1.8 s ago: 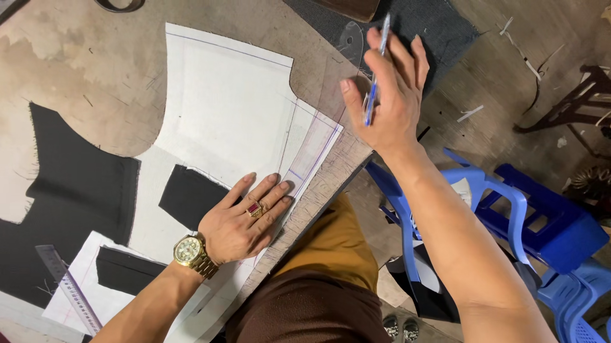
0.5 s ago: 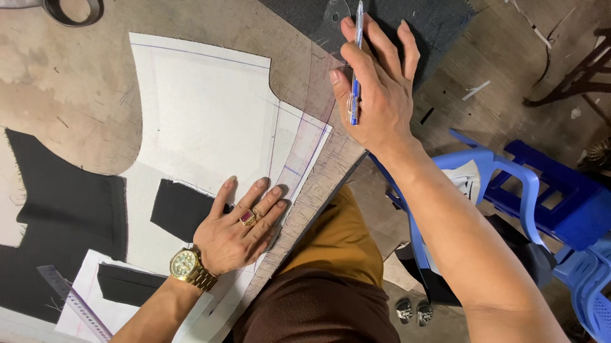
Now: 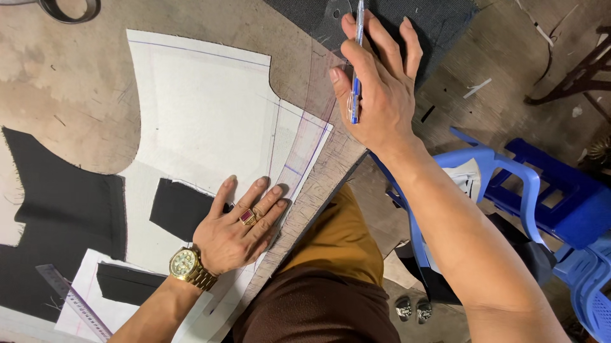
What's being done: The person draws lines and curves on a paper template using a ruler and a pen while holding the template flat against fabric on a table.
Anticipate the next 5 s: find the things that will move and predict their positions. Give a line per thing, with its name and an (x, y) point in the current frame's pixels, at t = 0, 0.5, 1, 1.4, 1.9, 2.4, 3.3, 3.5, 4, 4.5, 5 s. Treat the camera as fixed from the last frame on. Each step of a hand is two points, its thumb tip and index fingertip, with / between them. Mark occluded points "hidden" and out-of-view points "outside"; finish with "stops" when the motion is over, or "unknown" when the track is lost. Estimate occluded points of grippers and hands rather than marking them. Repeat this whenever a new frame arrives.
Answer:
blue and clear ballpoint pen: (357, 61) (357, 61) (357, 62) (354, 67) (355, 70) (355, 68) (391, 132) (368, 164) (334, 209) (329, 221) (352, 171)
long clear curved tailor's ruler: (291, 174) (286, 172) (276, 177) (275, 193) (270, 203) (282, 184) (256, 201) (253, 202) (256, 209) (249, 218) (251, 206)
left hand: (275, 230)/(286, 201) (276, 229)/(286, 201) (273, 232)/(286, 202) (279, 199)/(290, 189) (287, 177)/(301, 154) (298, 175)/(317, 137) (303, 181)/(325, 137) (308, 187)/(321, 141) (287, 190)/(322, 143) (291, 191)/(311, 152) (287, 191)/(317, 146)
right hand: (334, 70)/(340, 49) (333, 70)/(341, 48) (332, 68)/(341, 50) (329, 72)/(338, 56) (329, 70)/(340, 57) (328, 70)/(341, 57) (371, 119)/(368, 110) (350, 155)/(347, 148) (320, 200)/(323, 195) (312, 201)/(315, 207) (329, 166)/(326, 170)

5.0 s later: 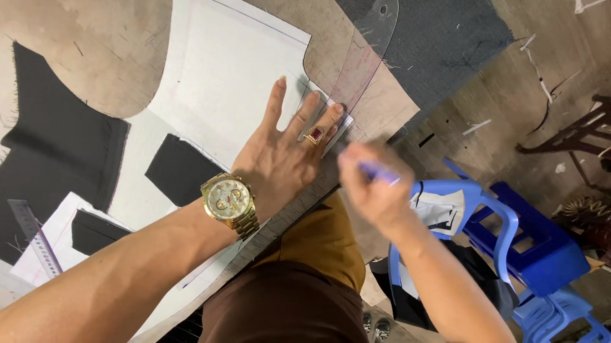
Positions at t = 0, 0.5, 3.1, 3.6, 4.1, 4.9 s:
blue and clear ballpoint pen: (370, 168) (335, 232) (360, 110) (362, 125) (360, 139) (367, 136)
long clear curved tailor's ruler: (307, 159) (291, 163) (233, 200) stops
short clear ruler: hidden hidden hidden hidden (299, 148) (315, 137)
right hand: (349, 159)/(344, 162) (312, 218)/(304, 215) (339, 107)/(349, 92) (348, 115)/(353, 102) (335, 135)/(352, 121) (343, 122)/(352, 121)

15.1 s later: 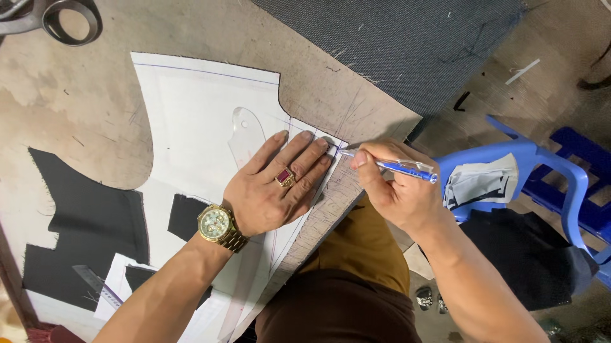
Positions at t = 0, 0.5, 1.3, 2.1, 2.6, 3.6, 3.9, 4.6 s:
blue and clear ballpoint pen: (389, 165) (390, 166) (387, 164) (388, 166) (418, 168) (367, 140) (314, 172) (359, 130)
long clear curved tailor's ruler: (254, 237) (254, 237) (254, 237) (254, 237) (254, 237) (254, 237) (254, 237) (264, 244)
short clear ruler: (312, 171) (313, 171) (313, 171) (312, 171) (293, 165) (293, 152) (286, 155) (326, 116)
left hand: (315, 189)/(334, 157) (315, 189)/(333, 158) (313, 187)/(333, 157) (312, 187)/(332, 158) (295, 189)/(317, 164) unknown
right hand: (361, 153)/(358, 156) (360, 152)/(357, 154) (359, 151)/(356, 153) (360, 153)/(357, 156) (402, 150)/(387, 139) (350, 138)/(351, 128) (292, 176)/(294, 163) (332, 149)/(340, 118)

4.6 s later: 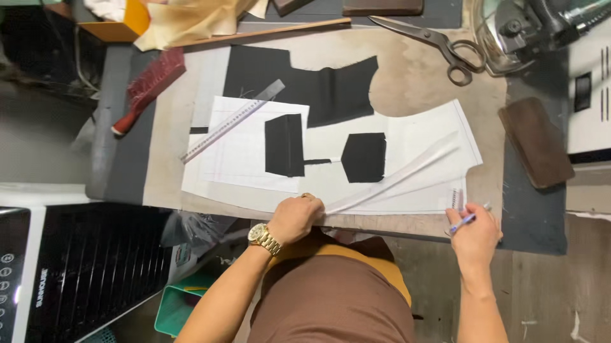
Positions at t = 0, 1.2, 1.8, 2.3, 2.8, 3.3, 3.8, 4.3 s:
blue and clear ballpoint pen: (469, 219) (286, 246) (362, 217) (365, 216) (363, 221) stops
long clear curved tailor's ruler: (348, 202) (190, 89) stops
straight purple-tinted numbered ruler: (233, 120) (290, 172) (322, 201) (327, 203) stops
left hand: (315, 211)/(317, 215) (250, 181)/(256, 172) (272, 203)/(294, 200) (271, 209)/(296, 204) stops
right hand: (448, 211)/(463, 208) (287, 232)/(287, 230) (365, 208)/(369, 205) (365, 205)/(369, 205) (364, 210)/(371, 211) stops

